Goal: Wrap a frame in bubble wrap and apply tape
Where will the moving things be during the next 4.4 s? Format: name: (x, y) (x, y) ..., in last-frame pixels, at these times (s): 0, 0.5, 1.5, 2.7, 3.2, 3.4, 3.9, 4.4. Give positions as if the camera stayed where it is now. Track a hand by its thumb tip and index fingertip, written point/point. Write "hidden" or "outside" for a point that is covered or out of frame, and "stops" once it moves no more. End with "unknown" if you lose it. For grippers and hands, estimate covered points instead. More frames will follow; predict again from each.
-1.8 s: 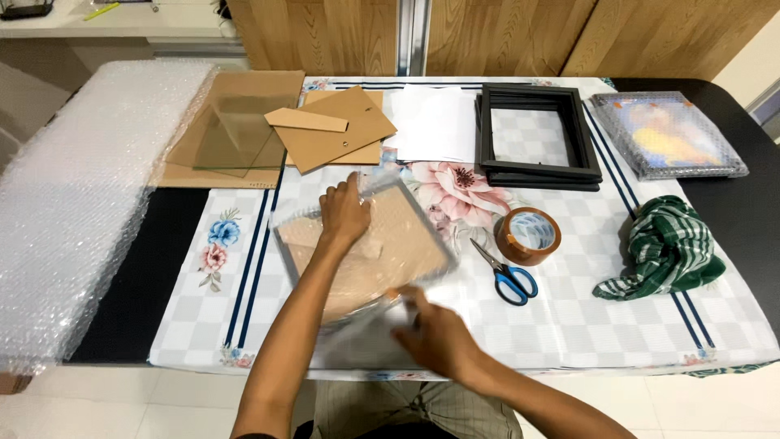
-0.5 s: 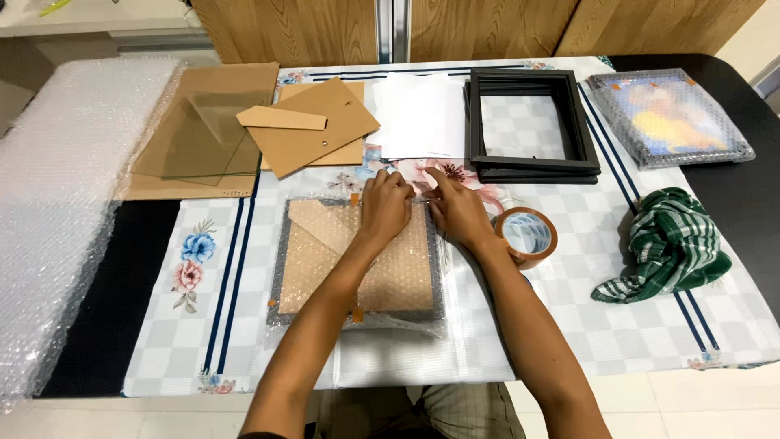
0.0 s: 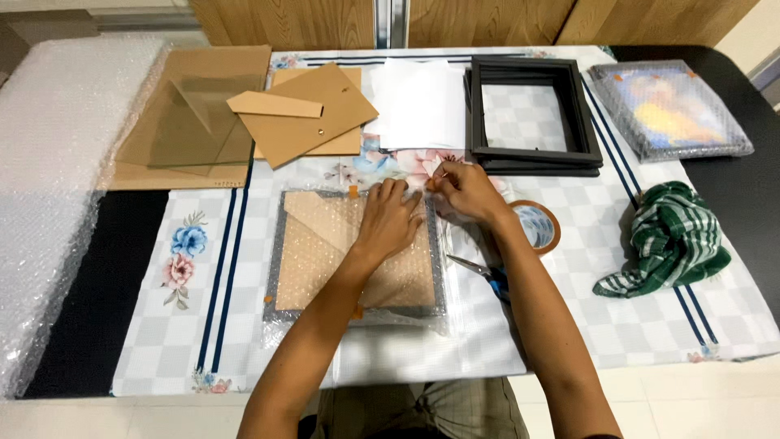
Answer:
small piece of brown tape: (431, 184) (423, 189) (405, 190) (429, 182) hidden hidden hidden (426, 192)
left hand: (422, 218)/(419, 195) (421, 220)/(421, 197) (402, 193)/(405, 197) (414, 210)/(418, 195) stops
right hand: (436, 181)/(431, 182) (429, 189)/(428, 192) (426, 197)/(410, 178) (433, 184)/(431, 182) (430, 199)/(432, 199) (431, 200)/(429, 199) (435, 207)/(431, 210) (441, 209)/(427, 208)

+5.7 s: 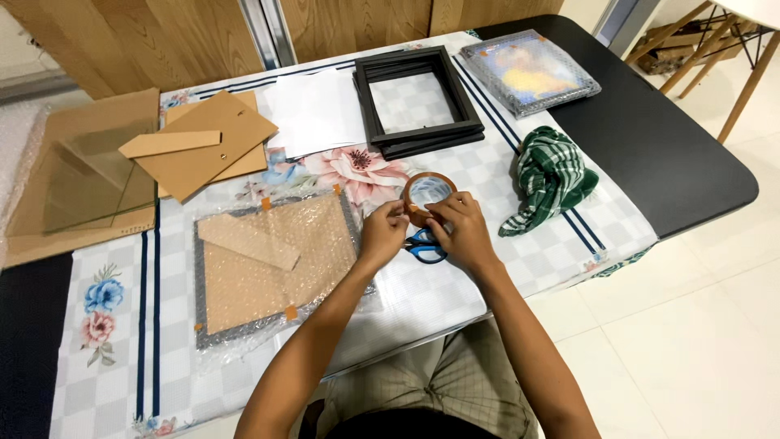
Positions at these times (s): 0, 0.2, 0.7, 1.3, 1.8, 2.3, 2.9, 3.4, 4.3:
small piece of brown tape: (412, 209) (412, 207) (412, 207) (412, 208) (414, 206) (415, 209) (400, 195) (384, 204) (272, 237)
left hand: (407, 218)/(404, 202) (406, 220)/(407, 205) (407, 210)/(408, 211) (406, 214)/(406, 213) (406, 203)/(418, 197) (413, 205)/(413, 205) (398, 191)/(404, 194) (380, 199)/(385, 200) (271, 231)/(278, 229)
right hand: (429, 221)/(426, 208) (430, 219)/(426, 207) (430, 219)/(426, 208) (428, 219)/(424, 208) (431, 219)/(427, 209) (431, 218)/(426, 208) (433, 218)/(428, 209) (400, 211)/(388, 210) (269, 243)/(276, 247)

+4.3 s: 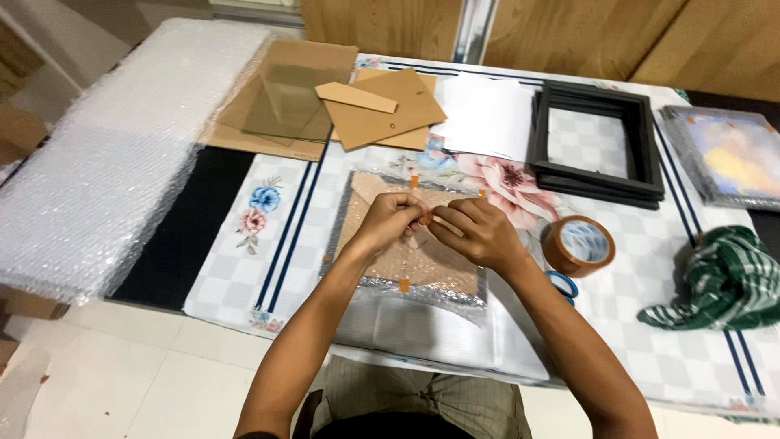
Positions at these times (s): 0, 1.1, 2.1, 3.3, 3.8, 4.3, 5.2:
brown packing tape roll: (580, 245) (580, 245) (580, 245) (580, 245) (580, 245) (564, 244) (540, 222)
small piece of brown tape: (429, 217) (359, 162) (351, 165) (353, 177) stops
left hand: (424, 211)/(428, 211) (350, 169)/(354, 164) (340, 172)/(346, 174) (334, 178)/(345, 179) (348, 174)/(346, 177) (410, 177)/(418, 173) (524, 221)/(561, 191)
right hand: (435, 222)/(436, 229) (366, 154)/(364, 155) (357, 161)/(353, 161) (361, 195)/(361, 190) (377, 180)/(361, 176) (570, 215)/(556, 193) (575, 230)/(566, 214)

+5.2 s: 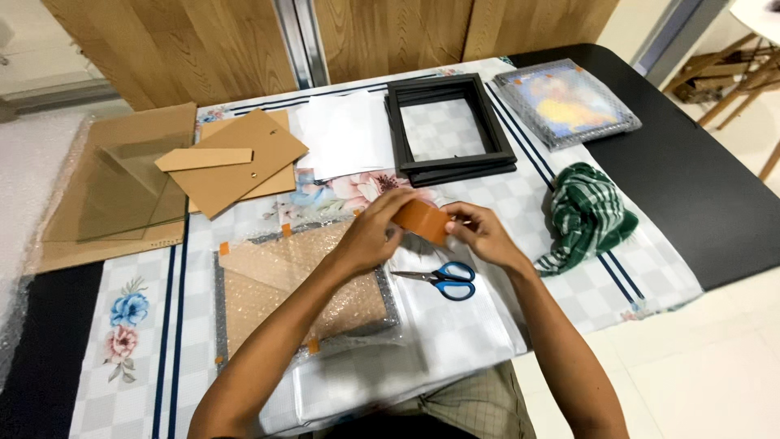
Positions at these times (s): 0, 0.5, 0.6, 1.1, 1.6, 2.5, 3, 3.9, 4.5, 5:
brown packing tape roll: (423, 219) (329, 225) (322, 227) (291, 241) (298, 250) stops
left hand: (398, 232)/(417, 194) (309, 264)/(310, 220) (316, 259)/(314, 226) (269, 255)/(269, 212) (295, 270)/(281, 217) (299, 266)/(280, 227) stops
right hand: (444, 223)/(433, 212) (342, 204)/(325, 203) (327, 200)/(309, 203) (313, 253)/(291, 216) (306, 253)/(310, 230) (311, 242)/(309, 236) (312, 242)/(311, 231) (317, 243)/(312, 232) (317, 245)/(313, 235) (317, 235)/(313, 234)

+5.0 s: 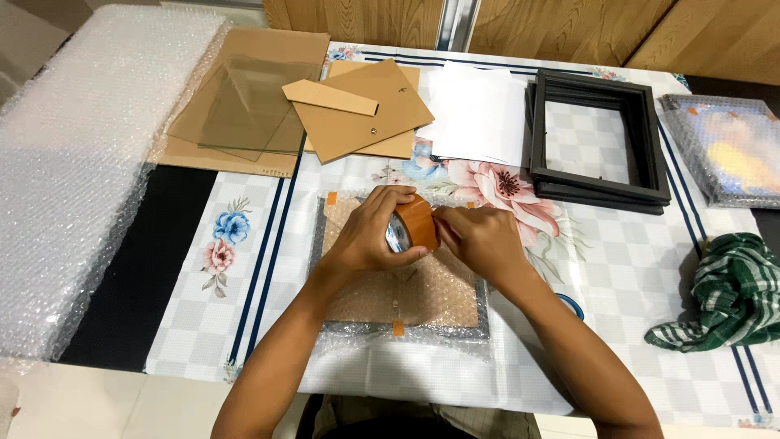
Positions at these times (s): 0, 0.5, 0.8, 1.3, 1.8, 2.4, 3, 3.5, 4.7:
brown packing tape roll: (412, 226) (412, 227) (413, 224) (416, 233) (424, 230) (548, 250) (555, 249) (553, 248) (557, 263)
blue-handled scissors: (565, 306) (565, 306) (565, 306) (565, 306) (565, 306) (565, 306) (565, 306) (684, 391) outside
left hand: (427, 252)/(412, 204) (427, 254)/(414, 205) (422, 252)/(409, 203) (424, 254)/(418, 201) (425, 219)/(432, 209) (562, 219)/(564, 215) (576, 223)/(571, 219) (563, 229)/(565, 217) (573, 230)/(566, 230)
right hand: (442, 222)/(439, 219) (441, 227)/(451, 225) (435, 225)/(430, 217) (437, 226)/(439, 225) (446, 215)/(449, 215) (591, 230)/(588, 230) (601, 230)/(600, 228) (569, 332)/(570, 314) (641, 280)/(629, 265)

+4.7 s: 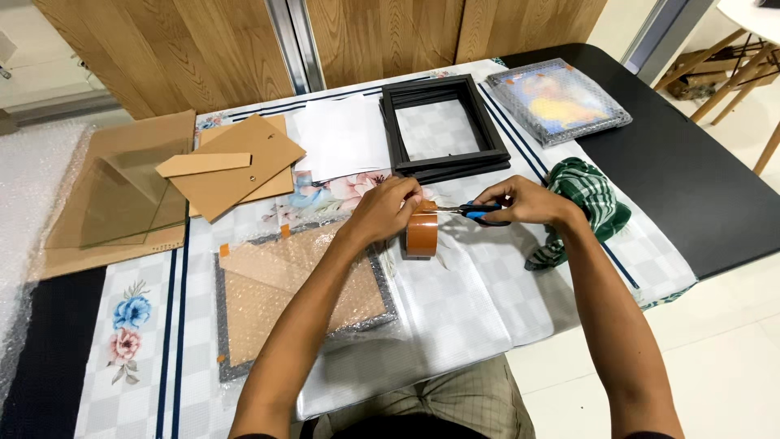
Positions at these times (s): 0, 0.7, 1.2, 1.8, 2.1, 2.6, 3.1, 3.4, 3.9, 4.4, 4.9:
blue-handled scissors: (473, 211) (472, 212) (471, 210) (471, 204) (461, 208) (457, 209) (471, 210) (485, 228) (478, 237) (492, 246) (481, 239)
narrow strip of brown tape: hidden hidden hidden hidden hidden (425, 204) (421, 193) (413, 186) (406, 187) (383, 180) (426, 212)
left hand: (418, 201)/(415, 203) (418, 201)/(414, 203) (416, 198)/(412, 204) (419, 196)/(418, 200) (420, 197)/(417, 201) (419, 197)/(416, 202) (415, 189)/(417, 192) (405, 201)/(412, 187) (415, 213)/(402, 189) (393, 201)/(380, 183) (420, 217)/(419, 212)
right hand: (482, 220)/(471, 212) (480, 223)/(470, 213) (477, 226)/(468, 213) (479, 219)/(469, 205) (466, 218)/(457, 207) (467, 219)/(457, 211) (479, 221)/(471, 208) (491, 243)/(498, 232) (487, 246)/(493, 238) (424, 249)/(427, 234) (500, 244)/(503, 239)

